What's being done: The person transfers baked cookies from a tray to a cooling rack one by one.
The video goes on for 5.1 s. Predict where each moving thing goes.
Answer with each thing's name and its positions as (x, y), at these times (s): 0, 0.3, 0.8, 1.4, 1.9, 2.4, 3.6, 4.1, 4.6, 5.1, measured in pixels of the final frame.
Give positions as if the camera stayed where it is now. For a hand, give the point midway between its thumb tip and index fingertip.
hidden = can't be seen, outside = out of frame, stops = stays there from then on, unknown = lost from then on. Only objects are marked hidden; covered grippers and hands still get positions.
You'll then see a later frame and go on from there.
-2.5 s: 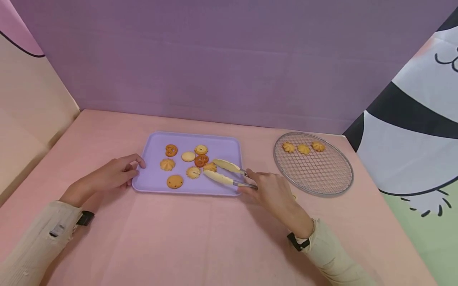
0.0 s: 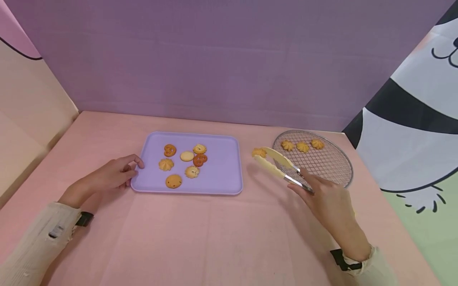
metal tongs with pale yellow tips: (285, 169) (295, 170) (305, 170) (311, 170) (311, 172) (311, 171) (297, 170) (270, 166) (242, 171) (229, 165)
golden flower-shaped cookie: (259, 153) (270, 153) (283, 153) (291, 156) (290, 158) stops
right hand: (301, 177) (309, 177) (320, 178) (325, 178) (324, 180) (325, 179) (309, 176) (283, 170) (256, 174) (244, 169)

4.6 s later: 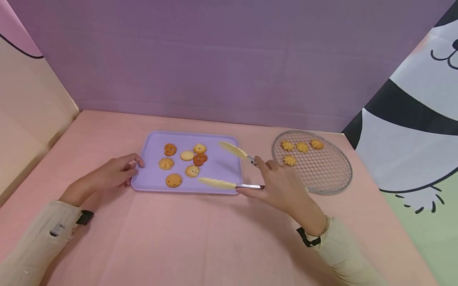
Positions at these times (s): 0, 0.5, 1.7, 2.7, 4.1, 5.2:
metal tongs with pale yellow tips: (242, 171) (229, 165) (222, 166) (237, 161) (287, 176) (315, 172)
brown pretzel-shaped cookie: (200, 160) (200, 160) (202, 157) (213, 151) (261, 159) (292, 154)
right hand: (256, 174) (244, 168) (238, 175) (253, 170) (301, 182) (324, 179)

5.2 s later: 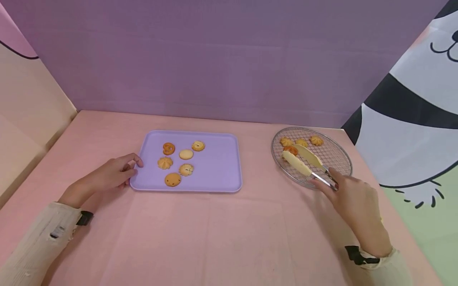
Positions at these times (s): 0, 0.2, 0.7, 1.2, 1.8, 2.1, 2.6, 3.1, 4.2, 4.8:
metal tongs with pale yellow tips: (314, 168) (319, 169) (326, 171) (327, 172) (326, 174) (327, 174) (331, 172) (329, 167) (289, 173) (257, 172)
brown pretzel-shaped cookie: (291, 151) (295, 151) (305, 154) (307, 156) (308, 159) stops
right hand: (324, 176) (328, 175) (336, 178) (338, 180) (338, 182) (338, 181) (340, 179) (336, 174) (300, 176) (273, 176)

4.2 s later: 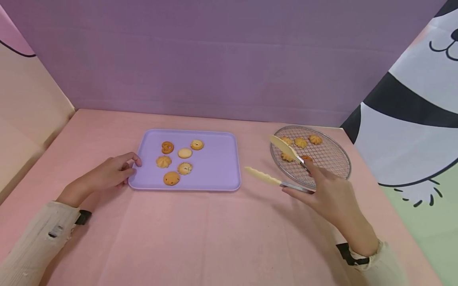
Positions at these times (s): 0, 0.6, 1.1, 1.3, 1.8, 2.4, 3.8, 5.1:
metal tongs with pale yellow tips: (288, 172) (256, 171) (237, 169) (231, 169) (218, 167) (208, 169) (209, 169) (238, 170)
pale speckled ring cookie: (185, 168) (185, 168) (185, 168) (185, 168) (185, 168) (185, 168) (185, 165) (211, 161)
right hand: (299, 175) (273, 174) (251, 172) (246, 171) (234, 171) (224, 172) (225, 172) (254, 175)

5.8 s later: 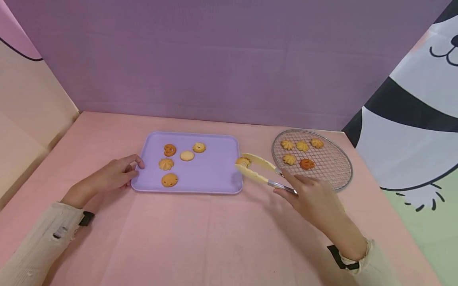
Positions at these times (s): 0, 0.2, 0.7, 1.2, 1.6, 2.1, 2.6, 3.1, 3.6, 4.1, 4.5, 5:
metal tongs with pale yellow tips: (270, 176) (278, 176) (295, 173) (316, 169) (330, 170) (340, 171) (342, 172) (343, 174) (343, 176) (344, 171) (330, 172) (302, 171)
pale speckled ring cookie: (243, 162) (251, 162) (271, 156) (292, 151) (308, 152) (321, 155) (325, 157) (325, 161) stops
right hand: (285, 180) (292, 180) (310, 178) (327, 175) (341, 176) (350, 179) (354, 181) (354, 183) (354, 182) (353, 178) (340, 180) (314, 174)

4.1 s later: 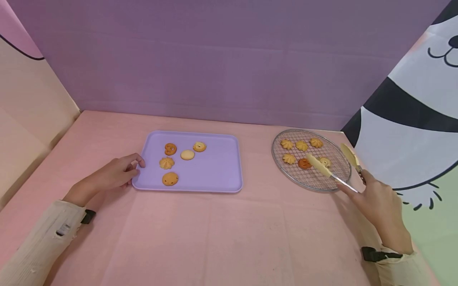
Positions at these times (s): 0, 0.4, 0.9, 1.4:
metal tongs with pale yellow tips: (343, 171) (329, 171) (301, 170) (273, 167)
right hand: (352, 178) (339, 179) (313, 173) (287, 170)

